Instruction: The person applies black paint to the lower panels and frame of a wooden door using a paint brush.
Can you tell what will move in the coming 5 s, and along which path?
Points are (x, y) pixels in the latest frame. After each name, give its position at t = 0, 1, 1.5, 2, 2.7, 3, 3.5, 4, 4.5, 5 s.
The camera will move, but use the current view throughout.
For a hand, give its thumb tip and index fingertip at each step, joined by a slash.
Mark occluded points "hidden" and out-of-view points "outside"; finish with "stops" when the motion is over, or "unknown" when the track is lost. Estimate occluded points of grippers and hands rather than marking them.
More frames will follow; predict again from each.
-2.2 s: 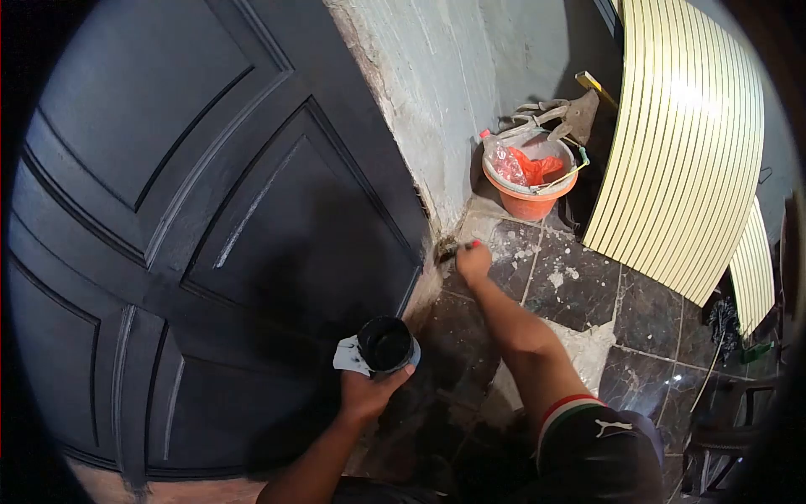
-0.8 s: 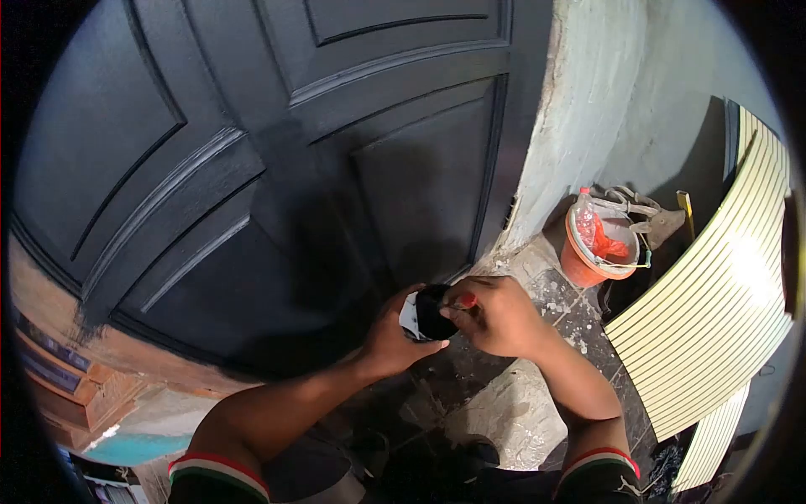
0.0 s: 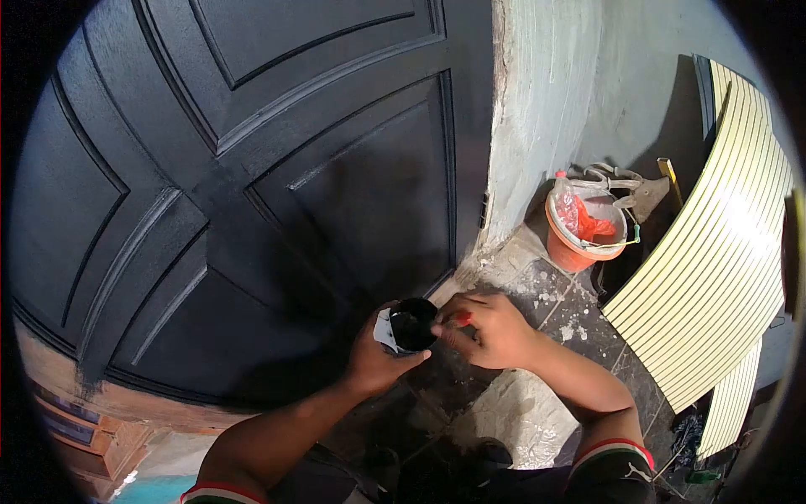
small paint brush with red-tipped handle: (443, 323) (519, 198) (495, 187) (490, 189) (488, 218) (482, 232) (482, 253) (486, 238) (494, 242) (509, 224)
left hand: (428, 354)/(404, 308) (424, 354)/(403, 312) (425, 358)/(406, 310) (425, 359)/(403, 310) (425, 354)/(404, 309) (429, 355)/(412, 312) (433, 358)/(423, 316) (432, 358)/(426, 326) (437, 358)/(429, 329) (433, 359)/(424, 324)
right hand: (441, 330)/(445, 322) (517, 193)/(528, 198) (489, 181)/(502, 186) (488, 181)/(500, 186) (487, 227)/(491, 221) (480, 250)/(480, 243) (482, 258)/(484, 252) (482, 246)/(487, 243) (494, 244)/(498, 243) (516, 223)/(512, 228)

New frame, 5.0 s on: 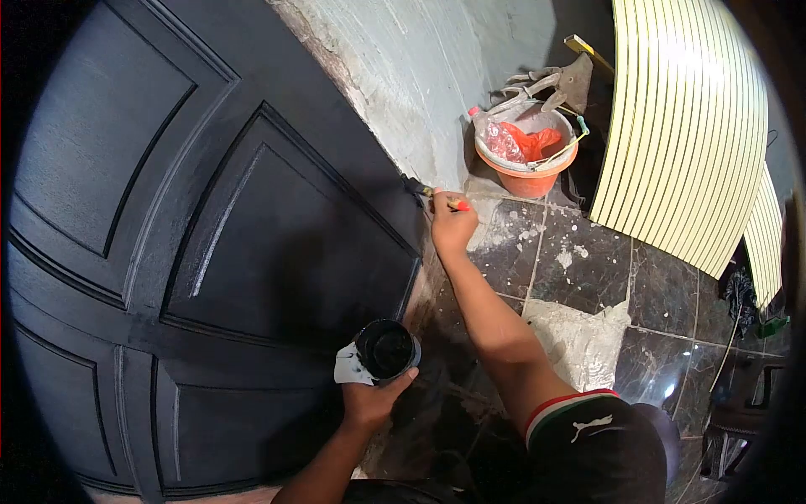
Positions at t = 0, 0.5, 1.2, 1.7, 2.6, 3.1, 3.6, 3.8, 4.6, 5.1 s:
small paint brush with red-tipped handle: (435, 194) (435, 193) (441, 194) (452, 217) (432, 216) (455, 210) (445, 219) (435, 212) (414, 206) (434, 192)
right hand: (440, 189)/(441, 196) (438, 191)/(436, 199) (444, 185)/(441, 196) (458, 204)/(452, 217) (430, 212)/(432, 216) (458, 207)/(455, 214) (445, 210)/(444, 219) (436, 206)/(436, 214) (412, 211)/(415, 208) (437, 186)/(437, 194)

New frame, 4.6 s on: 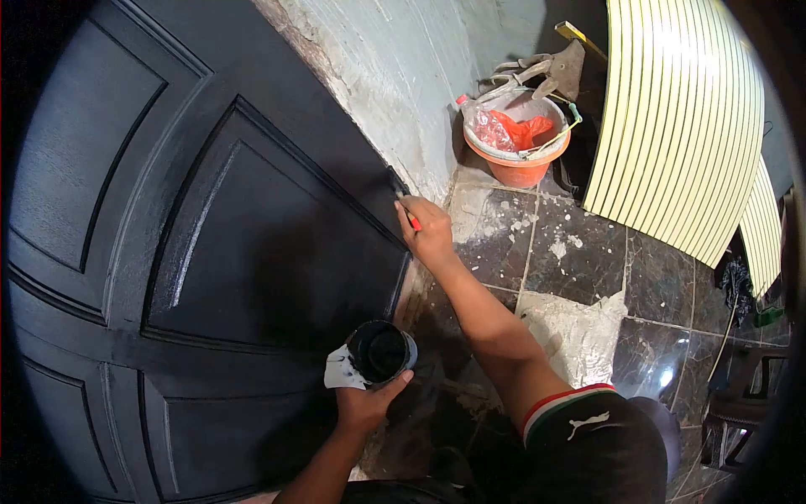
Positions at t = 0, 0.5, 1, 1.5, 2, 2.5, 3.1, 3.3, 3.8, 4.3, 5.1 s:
small paint brush with red-tipped handle: (402, 199) (423, 184) (422, 182) (420, 194) (426, 225) (421, 212) (408, 207) (401, 192) (414, 188) (420, 196) (401, 150)
right hand: (400, 204)/(403, 202) (425, 177)/(426, 186) (426, 176)/(423, 186) (422, 189)/(425, 195) (425, 231)/(429, 231) (421, 216)/(423, 213) (408, 212)/(410, 208) (397, 193)/(400, 188) (412, 184)/(411, 188) (425, 191)/(427, 199) (394, 140)/(407, 149)

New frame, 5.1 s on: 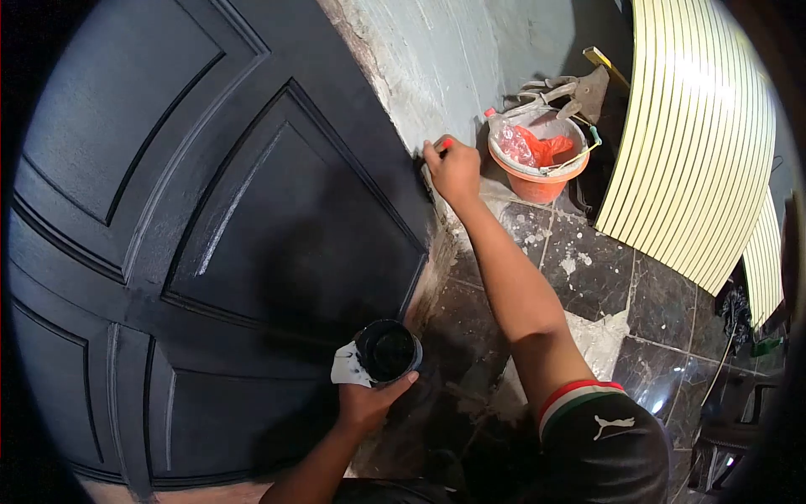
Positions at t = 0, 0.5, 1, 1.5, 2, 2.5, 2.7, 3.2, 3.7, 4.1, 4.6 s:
small paint brush with red-tipped handle: (433, 154) (450, 164) (459, 207) (463, 236) (452, 244) (448, 223) (470, 250) (426, 110) (425, 313) (403, 346) (448, 292)
cup of black paint with white label: (384, 352) (385, 352) (385, 351) (381, 354) (383, 353) (385, 352) (384, 355) (415, 349) (417, 332) (406, 358) (421, 318)
left hand: (416, 374)/(394, 341) (417, 372)/(395, 341) (414, 373)/(394, 343) (407, 375)/(388, 345) (408, 375)/(390, 345) (412, 375)/(392, 346) (411, 377)/(391, 348) (440, 371)/(420, 337) (439, 345)/(396, 317) (432, 363)/(390, 344) (448, 323)/(417, 313)
right hand: (428, 143)/(439, 154) (451, 156)/(452, 168) (462, 201)/(457, 209) (460, 230)/(462, 236) (455, 236)/(449, 240) (453, 220)/(448, 221) (476, 243)/(479, 252) (410, 107)/(427, 111) (421, 322)/(430, 309) (402, 355)/(404, 344) (447, 291)/(448, 288)

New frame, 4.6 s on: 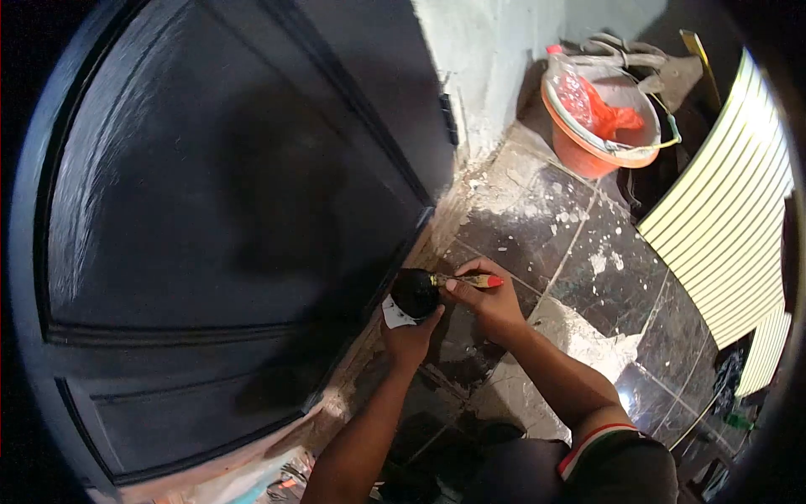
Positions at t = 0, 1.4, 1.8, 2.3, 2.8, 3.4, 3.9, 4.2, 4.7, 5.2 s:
small paint brush with red-tipped handle: (453, 281) (490, 189) (494, 178) (488, 195) (486, 182) (492, 182) (485, 193) (485, 199) (509, 202) (483, 203)
cup of black paint with white label: (412, 296) (453, 334) (453, 335) (456, 331) (451, 290) (454, 278) (454, 286) (446, 299) (431, 320) (429, 306)
left hand: (444, 311)/(407, 287) (431, 435)/(414, 388) (456, 371)/(435, 333) (478, 348)/(455, 322) (476, 307)/(440, 281) (476, 295)/(456, 271) (482, 302)/(454, 274) (468, 318)/(443, 290) (443, 350)/(429, 312) (446, 328)/(434, 303)
right hand: (453, 280)/(454, 274) (495, 186)/(491, 185) (502, 175)/(500, 172) (495, 194)/(490, 191) (496, 180)/(491, 182) (500, 178)/(493, 182) (491, 184)/(485, 190) (493, 191)/(486, 198) (510, 198)/(511, 199) (489, 198)/(484, 197)

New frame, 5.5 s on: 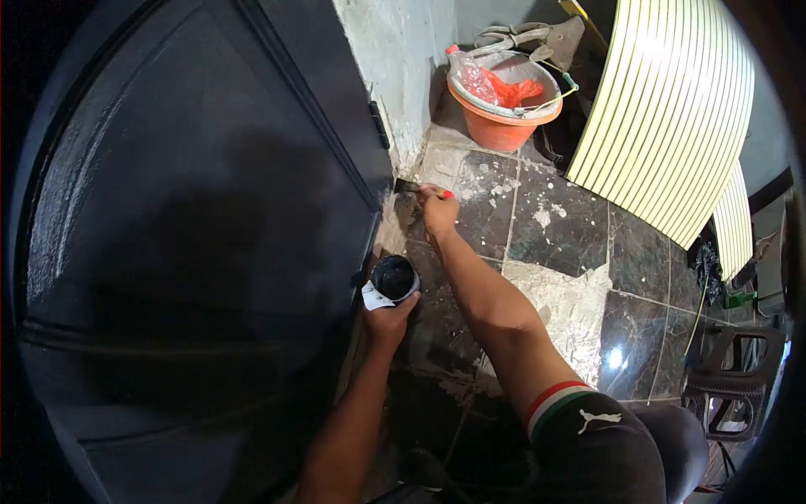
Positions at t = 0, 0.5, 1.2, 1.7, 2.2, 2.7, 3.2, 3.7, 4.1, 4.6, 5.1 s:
small paint brush with red-tipped handle: (423, 190) (431, 187) (422, 196) (428, 176) (416, 203) (428, 207) (418, 221) (413, 200) (407, 206) (422, 213) (429, 190)
cup of black paint with white label: (392, 281) (397, 282) (397, 283) (397, 285) (396, 291) (391, 302) stops
left hand: (418, 296)/(395, 270) (424, 296)/(397, 271) (422, 296)/(396, 276) (421, 296)/(398, 278) (423, 304)/(396, 283) (416, 313)/(389, 296) (417, 316)/(395, 298) (420, 320)/(398, 303) (414, 320)/(396, 306) stops
right hand: (422, 188)/(420, 188) (440, 182)/(434, 185) (425, 189)/(422, 195) (434, 173)/(430, 177) (418, 193)/(415, 197) (430, 201)/(429, 208) (422, 208)/(415, 212) (420, 200)/(414, 201) (405, 201)/(406, 202) (424, 212)/(422, 213) (426, 193)/(428, 190)

